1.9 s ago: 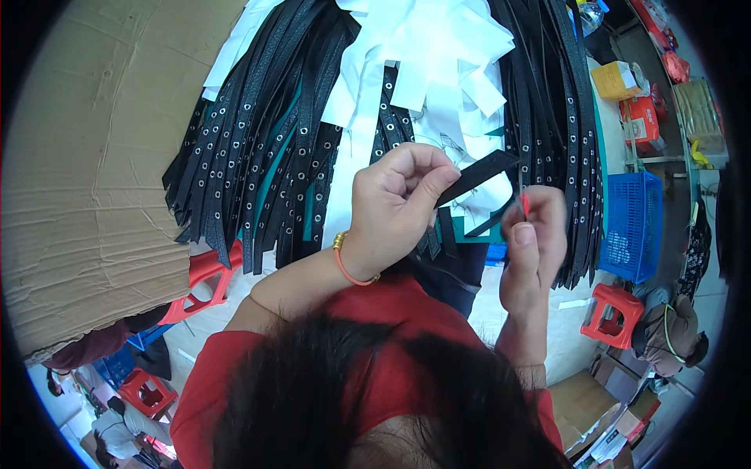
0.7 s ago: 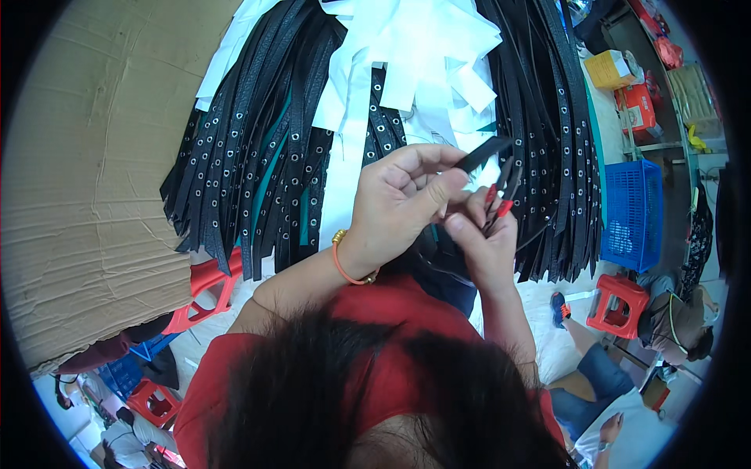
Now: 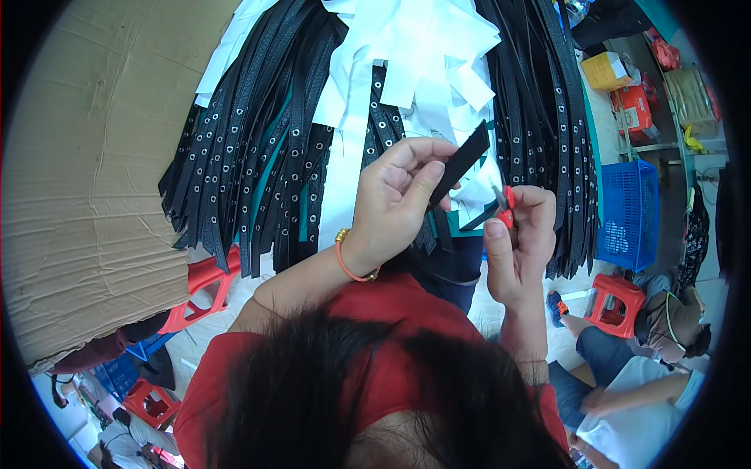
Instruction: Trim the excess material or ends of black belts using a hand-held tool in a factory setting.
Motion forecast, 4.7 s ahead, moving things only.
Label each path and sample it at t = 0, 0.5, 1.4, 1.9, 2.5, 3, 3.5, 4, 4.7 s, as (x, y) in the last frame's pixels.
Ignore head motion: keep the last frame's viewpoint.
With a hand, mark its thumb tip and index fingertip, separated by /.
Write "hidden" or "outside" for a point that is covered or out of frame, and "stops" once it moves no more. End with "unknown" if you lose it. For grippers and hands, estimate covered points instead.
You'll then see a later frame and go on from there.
red-handled thread snips: (506, 208) (501, 198) (483, 178) (486, 171) (515, 144) (512, 136) (515, 128) (526, 67) (532, 164)
black belt with metal eyelets: (458, 168) (466, 153) (452, 149) (458, 156) (460, 163) (475, 171) (475, 173) (478, 209) (472, 183)
left hand: (442, 165)/(452, 148) (454, 168)/(453, 146) (441, 149)/(439, 143) (448, 148)/(448, 143) (448, 146)/(451, 143) (467, 172)/(466, 127) (469, 173)/(471, 144) (473, 174)/(487, 152) (414, 78)/(417, 53)
right hand: (493, 218)/(512, 193) (494, 205)/(517, 186) (477, 189)/(501, 166) (478, 185)/(504, 174) (506, 150)/(511, 150) (496, 145)/(499, 148) (501, 134)/(501, 140) (507, 74)/(501, 93) (483, 197)/(523, 189)

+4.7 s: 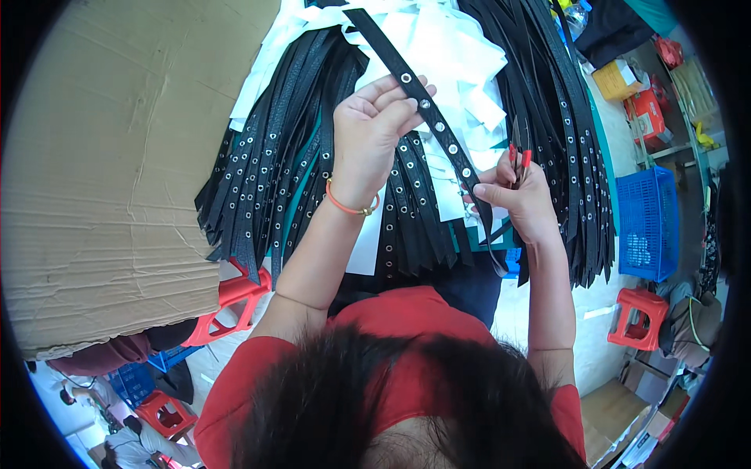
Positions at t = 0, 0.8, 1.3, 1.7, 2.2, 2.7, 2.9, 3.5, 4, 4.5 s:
red-handled thread snips: (519, 157) (516, 91) (499, 183) (517, 203) (536, 187) (669, 212) (663, 172) (594, 190) (380, 232) (377, 211)
black belt with metal eyelets: (467, 176) (461, 127) (419, 144) (423, 133) (432, 109) (597, 1) (607, 21) hidden hidden hidden
left hand: (413, 96)/(415, 77) (463, 163)/(465, 155) (363, 73)/(372, 72) (325, 23)/(334, 25) (333, 17)/(340, 12) unknown
right hand: (479, 189)/(513, 180) (470, 129)/(507, 129) (489, 186)/(472, 195) (494, 237)/(514, 226) (510, 220)/(531, 213) (645, 203)/(658, 215) (647, 160)/(658, 171) (569, 162)/(567, 154) (348, 235)/(371, 248) (345, 230)/(362, 235)

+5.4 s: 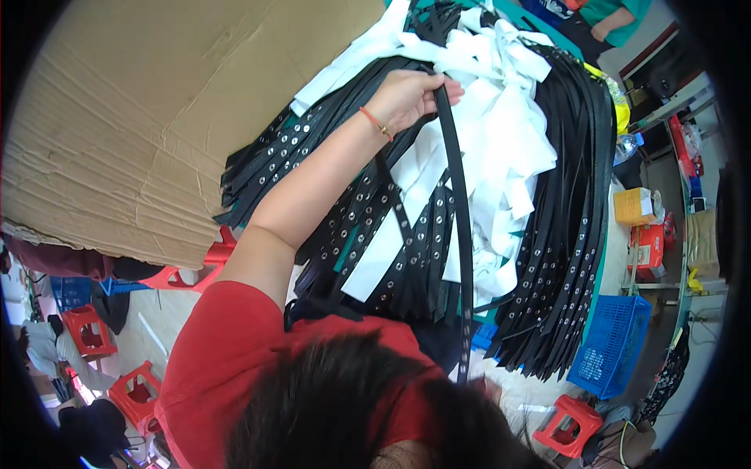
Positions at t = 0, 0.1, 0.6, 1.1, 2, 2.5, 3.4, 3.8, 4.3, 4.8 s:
red-handled thread snips: hidden hidden hidden (508, 330) (494, 321) (529, 269) (552, 241) (570, 230) (572, 236) (544, 281)
black belt with metal eyelets: (455, 170) (467, 174) (484, 210) (486, 284) (457, 267) (510, 238) (514, 237) (514, 266) (515, 262) (524, 257)
left hand: (441, 74)/(451, 84) (456, 77)/(464, 87) (501, 107)/(505, 108) (514, 225)/(526, 213) (493, 198)/(493, 197) (500, 229)/(498, 225) (507, 229)/(504, 216) (517, 255)/(522, 228) (524, 248)/(522, 233) (523, 245)/(520, 245)
right hand: (459, 390)/(468, 389) (469, 383)/(472, 384) (504, 362)/(506, 360) (470, 321)/(490, 333) (474, 320)/(485, 319) (510, 275)/(538, 275) (547, 245)/(548, 246) (550, 231)/(555, 237) (554, 233)/(556, 234) (535, 284)/(555, 281)

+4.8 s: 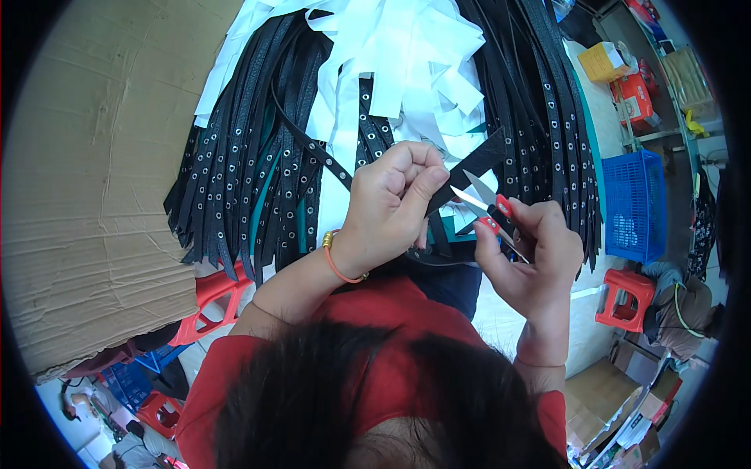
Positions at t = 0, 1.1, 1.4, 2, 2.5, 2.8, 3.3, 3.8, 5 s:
red-handled thread snips: (495, 215) (515, 147) (511, 117) (535, 124) (522, 196) (534, 109) (496, 111) (473, 229) (453, 188)
black belt with metal eyelets: (452, 188) (440, 179) (445, 180) (416, 164) (383, 207) (384, 252) (380, 250) (379, 228) (402, 193)
left hand: (440, 172)/(440, 171) (422, 167)/(423, 158) (425, 199)/(409, 149) (415, 184)/(425, 145) (381, 156)/(395, 138) (392, 215)/(404, 163) (397, 220)/(411, 176) (392, 182)/(400, 176) (393, 165)/(393, 155)
right hand: (483, 223)/(516, 209) (513, 153)/(502, 159) (485, 122)/(500, 141) (498, 116)/(491, 145) (481, 195)/(499, 202) (464, 125)/(503, 150) (429, 135)/(479, 164) (450, 246)/(500, 218) (438, 202)/(477, 194)

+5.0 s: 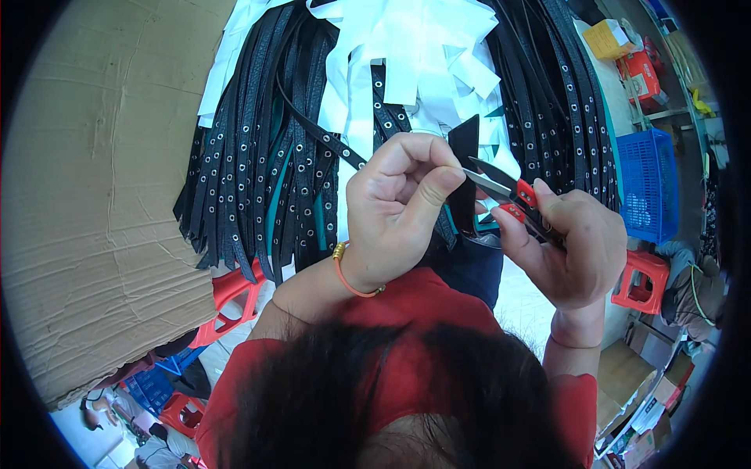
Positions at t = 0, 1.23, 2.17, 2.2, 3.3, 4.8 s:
red-handled thread snips: (518, 200) (554, 208) (587, 193) (590, 193) (569, 193) (592, 149)
black belt with metal eyelets: (464, 205) (456, 222) (479, 197) (481, 196) (417, 183) (458, 227)
left hand: (453, 174)/(452, 161) (379, 123)/(372, 80) (244, 76)/(246, 60) (244, 76)/(244, 60) (150, 150)/(262, 64) (467, 260)/(479, 236)
right hand: (499, 214)/(545, 210) (482, 227)/(526, 219) (532, 221)/(567, 214) (538, 219)/(571, 213) (489, 224)/(543, 220) (520, 63)/(539, 104)

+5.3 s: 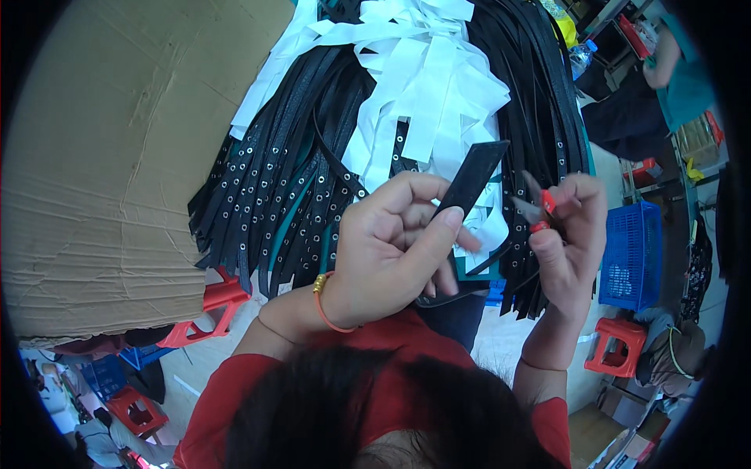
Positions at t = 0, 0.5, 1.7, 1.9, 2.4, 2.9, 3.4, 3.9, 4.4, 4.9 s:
red-handled thread snips: (543, 212) (520, 232) (554, 209) (498, 212) (556, 238) (546, 209) (530, 170) (577, 213) (675, 274) (625, 281)
black belt with metal eyelets: (460, 199) (451, 222) (425, 228) (448, 220) (465, 219) (467, 171) (416, 112) (421, 81) (684, 123) (610, 144)
left hand: (449, 216)/(456, 186) (441, 236)/(453, 194) (425, 159)/(438, 149) (394, 110)/(403, 106) (264, 92)/(276, 88) (488, 273)/(480, 219) (398, 76)/(407, 80) (377, 29)/(384, 33) unknown
right hand: (527, 237)/(561, 191) (486, 251)/(540, 239) (542, 209)/(528, 216) (457, 220)/(472, 236) (520, 264)/(542, 257) (446, 97)/(432, 98) (506, 176)/(464, 169) (560, 214)/(514, 218) (665, 250)/(658, 242) (614, 272)/(613, 269)

